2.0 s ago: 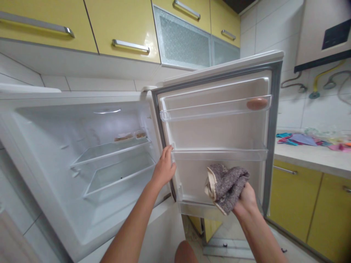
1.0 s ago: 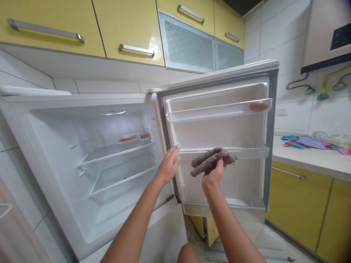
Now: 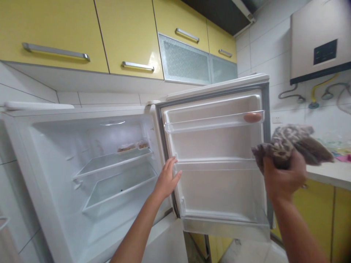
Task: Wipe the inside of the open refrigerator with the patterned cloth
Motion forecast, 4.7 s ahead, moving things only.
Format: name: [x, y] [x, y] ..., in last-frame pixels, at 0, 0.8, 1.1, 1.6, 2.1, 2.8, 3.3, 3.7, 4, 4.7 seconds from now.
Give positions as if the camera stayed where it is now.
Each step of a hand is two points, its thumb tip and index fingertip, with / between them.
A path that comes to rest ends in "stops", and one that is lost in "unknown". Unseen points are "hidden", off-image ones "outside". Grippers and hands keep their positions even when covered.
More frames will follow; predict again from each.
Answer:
patterned gray-brown cloth: [291, 146] hidden hidden [243, 146] [213, 146] [174, 146] [165, 155] [153, 100] [182, 121] [185, 125]
left hand: [179, 171]/[179, 162] [179, 172]/[180, 161] [176, 173]/[178, 162] [167, 139]/[164, 128] [171, 128]/[171, 124] [170, 127]/[171, 126] [155, 151]/[160, 149] [171, 115]/[166, 107] [190, 126]/[188, 117] [190, 132]/[189, 120]

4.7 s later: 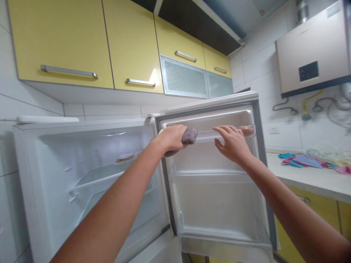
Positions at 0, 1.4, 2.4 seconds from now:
patterned gray-brown cloth: [183, 138] [233, 132] [184, 117]
left hand: [187, 145]/[187, 133] [243, 137]/[236, 129] [181, 117]/[184, 113]
right hand: [217, 138]/[212, 129] [253, 125]/[244, 123] [252, 126]/[245, 128]

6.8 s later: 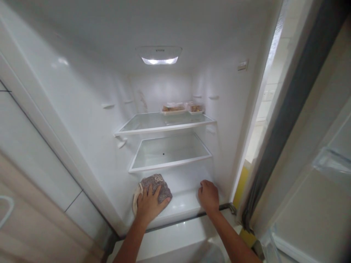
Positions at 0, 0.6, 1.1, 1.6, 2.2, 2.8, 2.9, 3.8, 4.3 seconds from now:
patterned gray-brown cloth: [152, 192] [197, 177] [166, 172] [155, 162] [174, 169] [197, 178] [197, 177] [170, 185] [153, 190]
left hand: [168, 198]/[160, 186] [206, 183]/[205, 172] [178, 178]/[172, 167] [166, 169]/[162, 161] unknown
right hand: [204, 187]/[200, 184] [208, 183]/[204, 184] [203, 184]/[202, 186] [202, 185]/[201, 186] [203, 185]/[201, 185] [200, 189]/[197, 182] [200, 188]/[198, 181] [200, 185]/[200, 180] [197, 187]/[194, 180]

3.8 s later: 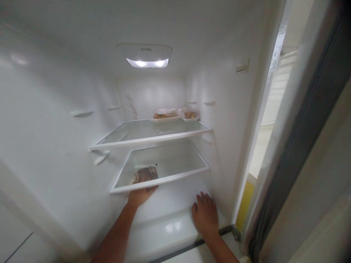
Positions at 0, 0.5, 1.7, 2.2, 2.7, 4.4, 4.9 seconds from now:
patterned gray-brown cloth: [163, 205] [143, 213] [189, 200] [175, 217] stops
right hand: [198, 204]/[198, 196] [194, 206]/[191, 197] [178, 204]/[181, 192] [180, 213]/[179, 198] [171, 232]/[163, 226] [164, 220]/[166, 213] [168, 216]/[166, 215]

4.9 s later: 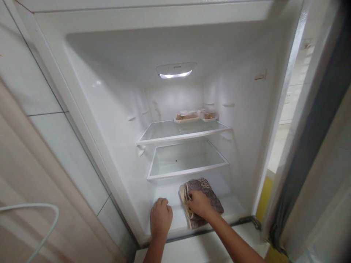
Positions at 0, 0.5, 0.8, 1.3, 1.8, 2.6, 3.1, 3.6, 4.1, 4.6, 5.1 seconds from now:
patterned gray-brown cloth: [200, 202] [200, 202] [200, 203] [201, 204] [200, 204] [185, 210] [187, 208] [205, 195] [204, 199] [204, 197] [202, 179]
right hand: [193, 201]/[190, 201] [196, 204]/[192, 203] [195, 216]/[193, 215] [188, 192]/[187, 192] [195, 199]/[192, 193] [189, 215]/[190, 201] [179, 213]/[179, 202] [200, 199]/[201, 189] [198, 207]/[197, 194] [200, 199]/[200, 188] [194, 178]/[196, 173]

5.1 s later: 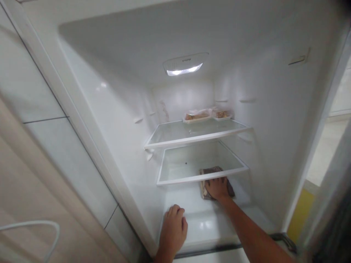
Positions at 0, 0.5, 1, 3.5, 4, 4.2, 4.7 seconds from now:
patterned gray-brown cloth: [216, 183] [182, 185] [225, 183] [237, 176] [205, 151] [194, 153] [173, 155]
left hand: [181, 219]/[186, 215] [178, 219]/[184, 218] [178, 217]/[183, 218] [178, 210]/[180, 201] [178, 213]/[181, 202] [179, 214]/[182, 202] [180, 211]/[183, 201]
right hand: [207, 182]/[209, 177] [174, 191]/[174, 180] [215, 187]/[216, 178] [230, 181]/[222, 174] [205, 150]/[213, 146] [190, 153]/[198, 149] [166, 160]/[173, 155]

